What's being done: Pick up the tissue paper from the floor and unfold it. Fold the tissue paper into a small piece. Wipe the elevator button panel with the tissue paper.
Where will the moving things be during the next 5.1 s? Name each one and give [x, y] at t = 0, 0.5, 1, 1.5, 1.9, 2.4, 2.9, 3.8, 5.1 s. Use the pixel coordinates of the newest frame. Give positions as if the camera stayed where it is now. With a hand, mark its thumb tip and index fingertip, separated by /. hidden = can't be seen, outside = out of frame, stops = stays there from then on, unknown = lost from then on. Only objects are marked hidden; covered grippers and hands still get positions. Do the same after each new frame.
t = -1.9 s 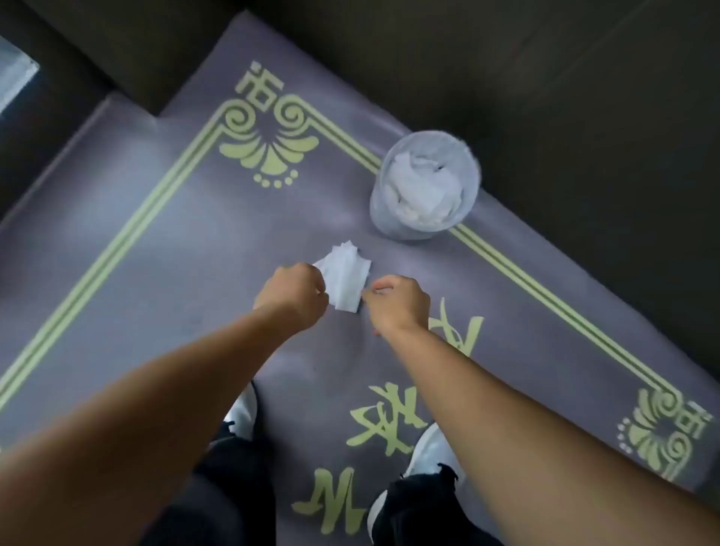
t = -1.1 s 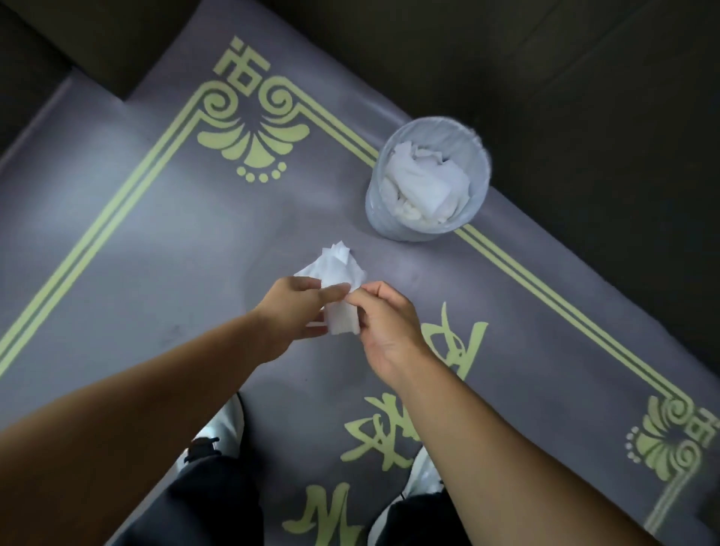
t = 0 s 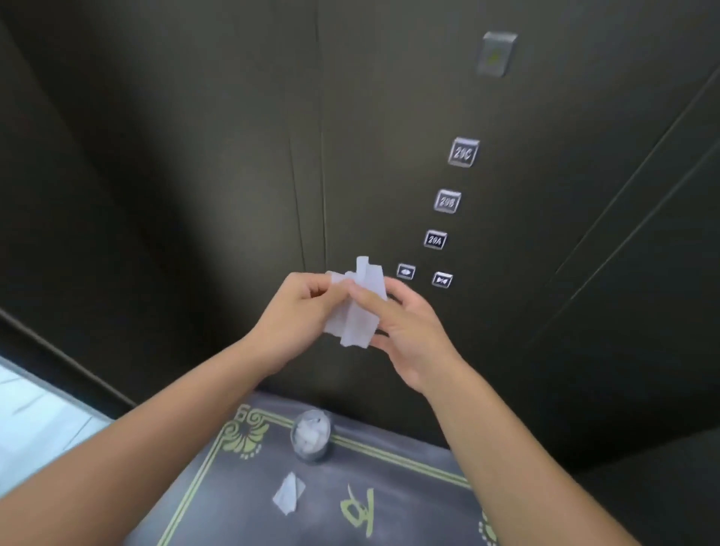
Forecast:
white tissue paper: [357, 304] [424, 277] [415, 279] [463, 243] [424, 233] [444, 239] [435, 209] [445, 196] [473, 73]
left hand: [345, 278]/[363, 300] [429, 248]/[432, 288] [383, 227]/[415, 233] [480, 197]/[470, 162] [406, 227]/[390, 181] [424, 218]/[439, 169] [425, 161]/[423, 123] [447, 129]/[441, 105] [428, 90]/[438, 12]
right hand: [348, 292]/[356, 281] [424, 278]/[429, 260] [461, 280]/[453, 272] [454, 191]/[444, 188] [450, 187]/[442, 182] [460, 224]/[519, 136] [450, 191]/[439, 219] [468, 170]/[476, 167] [414, 107]/[473, 50]

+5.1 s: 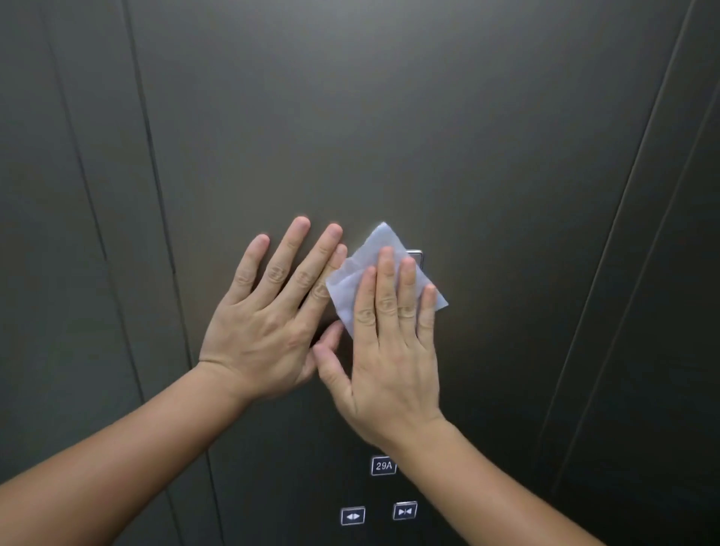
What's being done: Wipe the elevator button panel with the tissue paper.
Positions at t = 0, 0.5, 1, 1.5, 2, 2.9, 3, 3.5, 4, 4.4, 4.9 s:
white tissue paper: [384, 281] [385, 364] [406, 373] [399, 370] [363, 447] [382, 466] [404, 452] [416, 460] [414, 466] [401, 496] [402, 500]
left hand: [335, 303]/[331, 232] [334, 309]/[334, 243] [333, 334]/[336, 274] [327, 346]/[326, 290] [326, 353]/[324, 298] [335, 383]/[336, 334] [337, 392]/[336, 344] [325, 456]/[308, 409] [317, 461]/[306, 415] [306, 474]/[298, 432] [305, 476]/[299, 438]
right hand: [325, 329]/[379, 262] [343, 408]/[376, 343] [373, 407]/[408, 351] [353, 412]/[395, 350] [344, 487]/[360, 428] [365, 509]/[377, 451] [381, 489]/[405, 436] [385, 494]/[417, 435] [375, 495]/[408, 442] [377, 523]/[400, 479] [379, 524]/[400, 484]

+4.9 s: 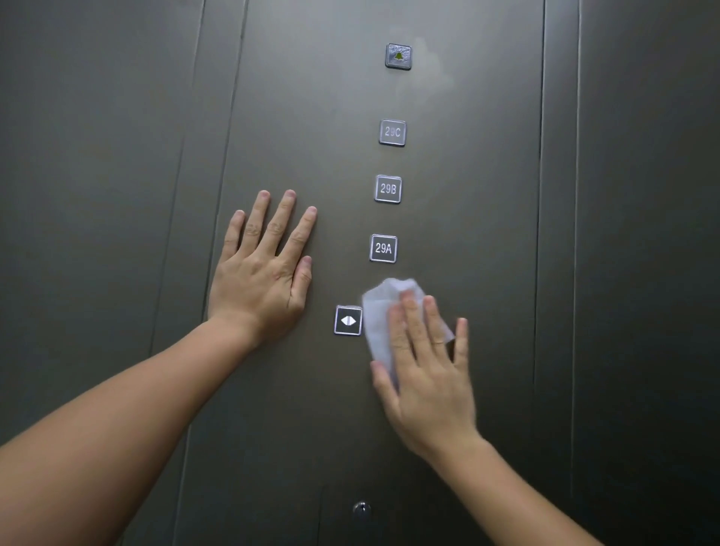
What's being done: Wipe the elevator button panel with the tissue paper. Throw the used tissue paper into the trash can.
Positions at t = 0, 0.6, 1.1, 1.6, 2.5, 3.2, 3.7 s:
white tissue paper: [403, 324] [407, 349] [418, 315] [342, 351] outside outside outside
left hand: [303, 257]/[303, 206] [303, 258]/[302, 207] [304, 258]/[303, 207] [303, 257]/[302, 207] [316, 463]/[336, 490] outside outside
right hand: [378, 361]/[400, 305] [370, 384]/[406, 323] [381, 346]/[418, 293] [319, 400]/[343, 330] [374, 508]/[350, 541] outside outside

